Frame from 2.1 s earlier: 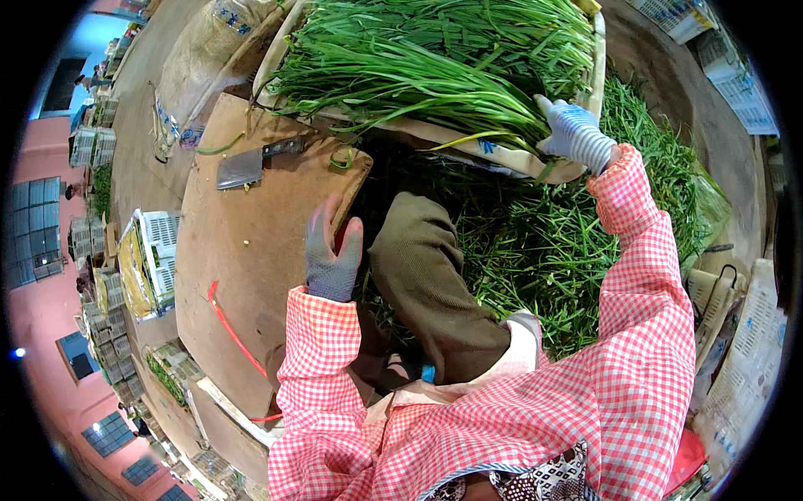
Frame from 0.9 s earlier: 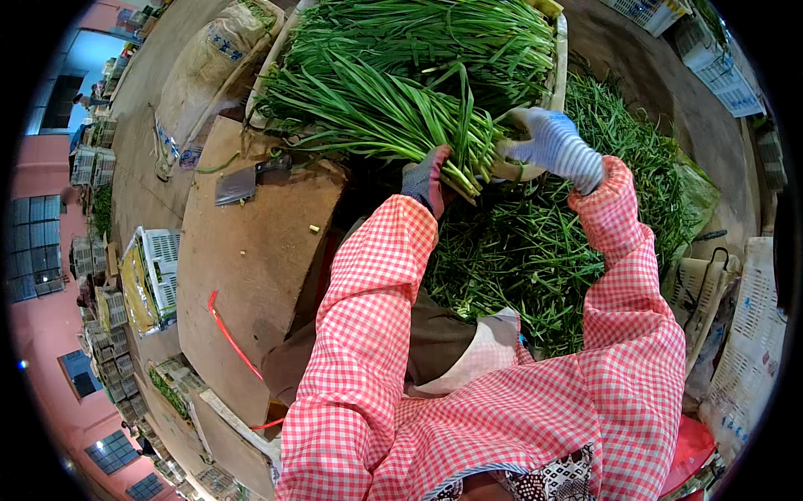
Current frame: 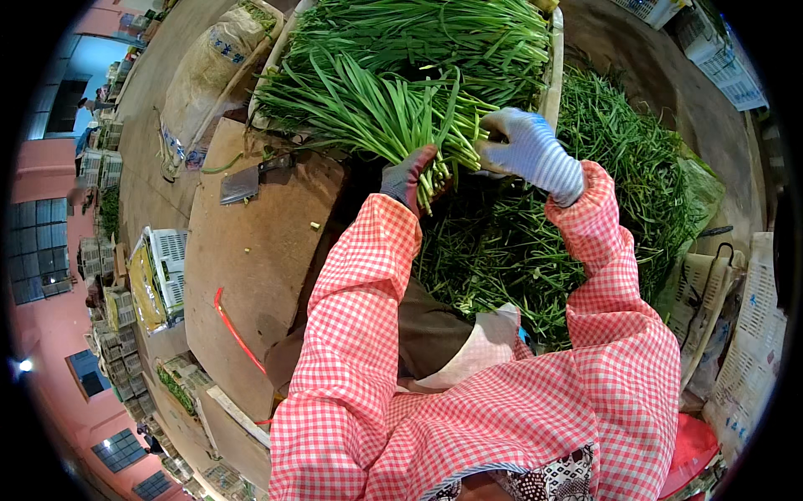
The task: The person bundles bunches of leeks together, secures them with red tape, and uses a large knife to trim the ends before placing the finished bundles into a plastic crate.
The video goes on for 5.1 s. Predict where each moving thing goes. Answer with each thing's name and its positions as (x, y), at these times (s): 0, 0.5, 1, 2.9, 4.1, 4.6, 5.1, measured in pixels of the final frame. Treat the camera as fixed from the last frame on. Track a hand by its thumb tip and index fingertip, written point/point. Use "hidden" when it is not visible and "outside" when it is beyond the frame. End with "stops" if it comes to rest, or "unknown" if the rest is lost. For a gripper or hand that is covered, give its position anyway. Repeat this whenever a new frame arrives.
bunch of green leeks: (383, 115) (387, 113) (390, 113) (294, 221) (200, 215) (196, 248) (304, 410)
left hand: (428, 154)/(435, 145) (452, 148)/(450, 145) (444, 156)/(441, 158) (397, 296)/(385, 273) (174, 263)/(169, 226) (154, 261)/(143, 248) (260, 445)/(257, 436)
right hand: (485, 148)/(495, 130) (481, 159)/(485, 144) (471, 150)/(474, 140) (345, 285)/(343, 258) (190, 268)/(172, 233) (191, 300)/(173, 269) (380, 337)/(383, 322)

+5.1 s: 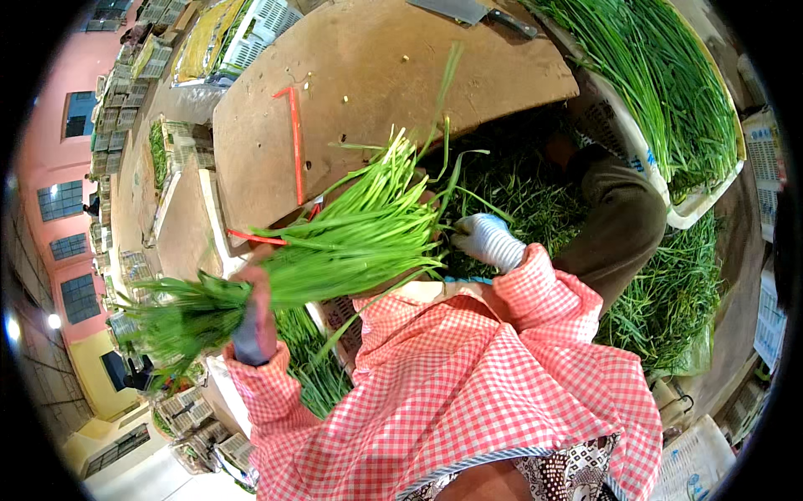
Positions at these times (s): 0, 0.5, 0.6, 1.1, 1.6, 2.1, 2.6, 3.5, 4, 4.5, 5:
bunch of green leeks: (320, 261) (339, 269) (335, 275) (339, 289) (343, 301) (351, 293) (352, 241) (351, 240) (340, 243) (366, 240) (363, 228)
left hand: (251, 277)/(253, 263) (260, 305)/(258, 296) (251, 308)/(253, 305) (256, 325)/(254, 313) (261, 312)/(261, 316) (285, 322)/(281, 301) (272, 268)/(269, 259) (277, 262)/(274, 252) (272, 260)/(266, 249) (294, 284)/(298, 268) (286, 252)/(298, 230)
right hand: (456, 236)/(462, 224) (405, 213)/(416, 173) (408, 213)/(417, 195) (468, 167)/(474, 154) (442, 187)/(447, 184) (500, 194)/(509, 173) (516, 194)/(519, 189) (436, 184)/(431, 182) (426, 172)/(436, 171) (440, 214)/(437, 195) (490, 250)/(485, 242)

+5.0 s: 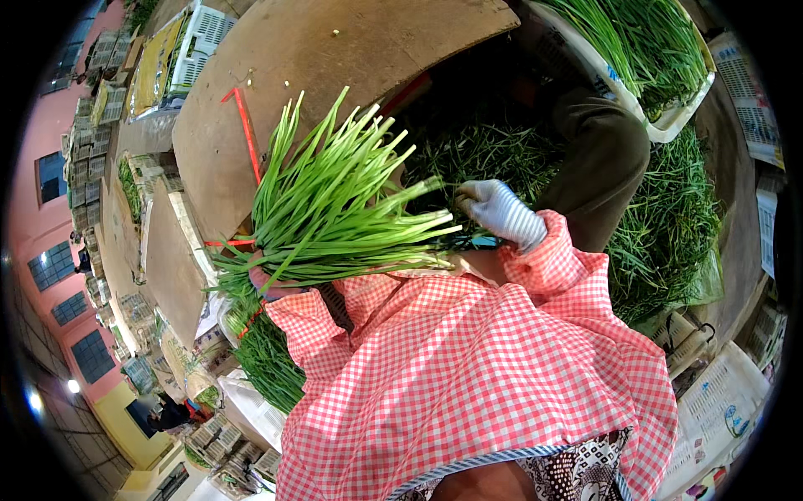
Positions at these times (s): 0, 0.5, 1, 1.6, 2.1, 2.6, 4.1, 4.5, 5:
right hand: (461, 201)/(454, 195) (386, 138)/(388, 135) (396, 139)/(394, 132) (394, 148)/(391, 140) (522, 121)/(525, 99) (427, 108)/(420, 117) (452, 84)/(445, 69) (421, 163)/(425, 153) (451, 128)/(450, 132)

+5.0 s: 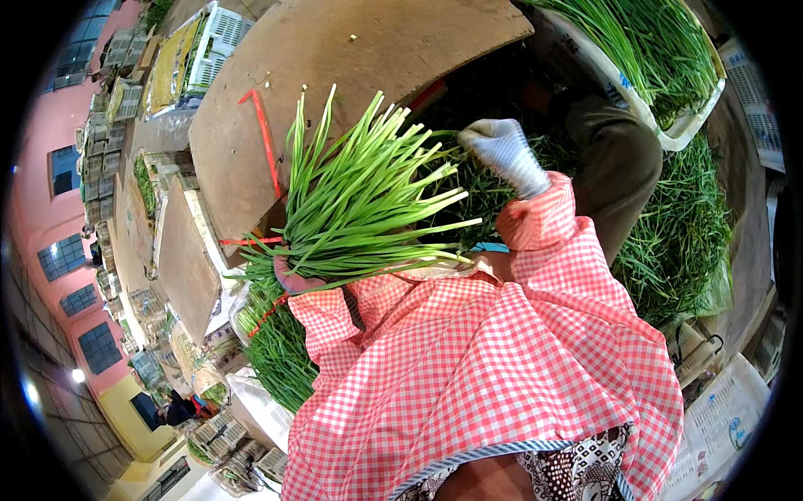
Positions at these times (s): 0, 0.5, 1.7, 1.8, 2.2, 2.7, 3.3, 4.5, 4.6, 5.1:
right hand: (467, 134)/(466, 138) (416, 165)/(414, 153) (479, 105)/(480, 105) (514, 99)/(519, 92) (418, 166)/(420, 127) (438, 129)/(434, 133) (399, 169)/(402, 155) (539, 128)/(543, 122) (543, 133)/(547, 115) (449, 269)/(440, 239)

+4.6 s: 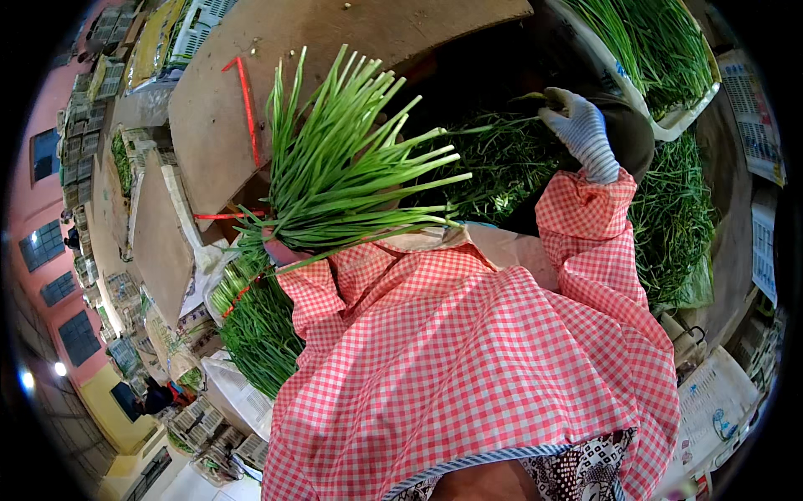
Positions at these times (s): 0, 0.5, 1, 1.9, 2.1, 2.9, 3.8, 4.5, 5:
bunch of green leeks: (331, 173) (318, 168) (315, 166) (312, 184) (315, 181) (277, 197) (466, 25) (466, 13) (427, 10)
left hand: (263, 217)/(285, 192) (253, 212)/(262, 190) (250, 208)/(262, 183) (251, 228)/(247, 211) (250, 232)/(250, 215) (213, 232)/(209, 206) unknown
right hand: (534, 111)/(538, 94) (436, 241)/(426, 211) (535, 136)/(532, 134) (431, 186)/(438, 179) (404, 176)/(406, 173) (475, 116)/(476, 99) outside outside outside

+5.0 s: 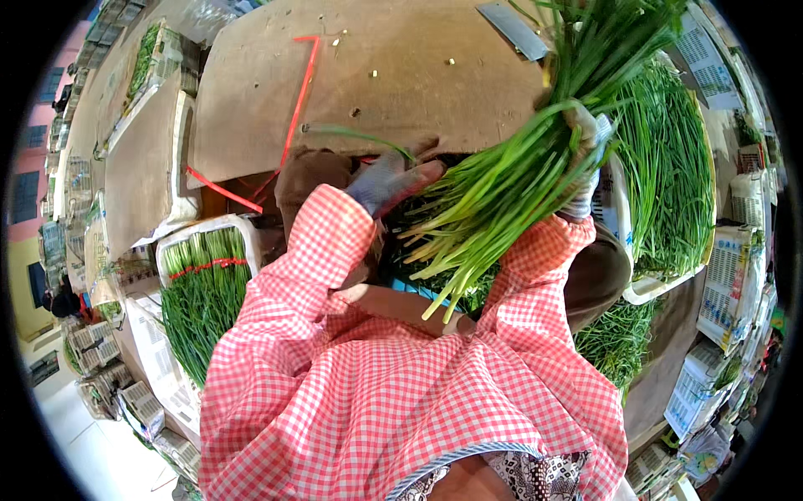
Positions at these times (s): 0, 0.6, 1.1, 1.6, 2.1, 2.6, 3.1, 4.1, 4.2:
bunch of green leeks: (540, 150) (449, 130) (451, 133) (447, 131) (444, 133) (446, 131) (447, 136) (447, 127) (447, 126)
left hand: (436, 171)/(438, 156) (403, 171)/(439, 162) (408, 185)/(444, 181) (428, 199)/(453, 198) (430, 213)/(445, 208) (433, 204)/(454, 204) (439, 205)/(475, 203) (445, 209)/(470, 210) (443, 210)/(469, 209)
right hand: (570, 110)/(546, 96) (568, 167)/(567, 160) (477, 218)/(475, 211) (482, 217)/(470, 223) (473, 213)/(466, 218) (457, 222)/(471, 221) (548, 228)/(537, 230) (465, 197)/(473, 199) (467, 195)/(474, 197)

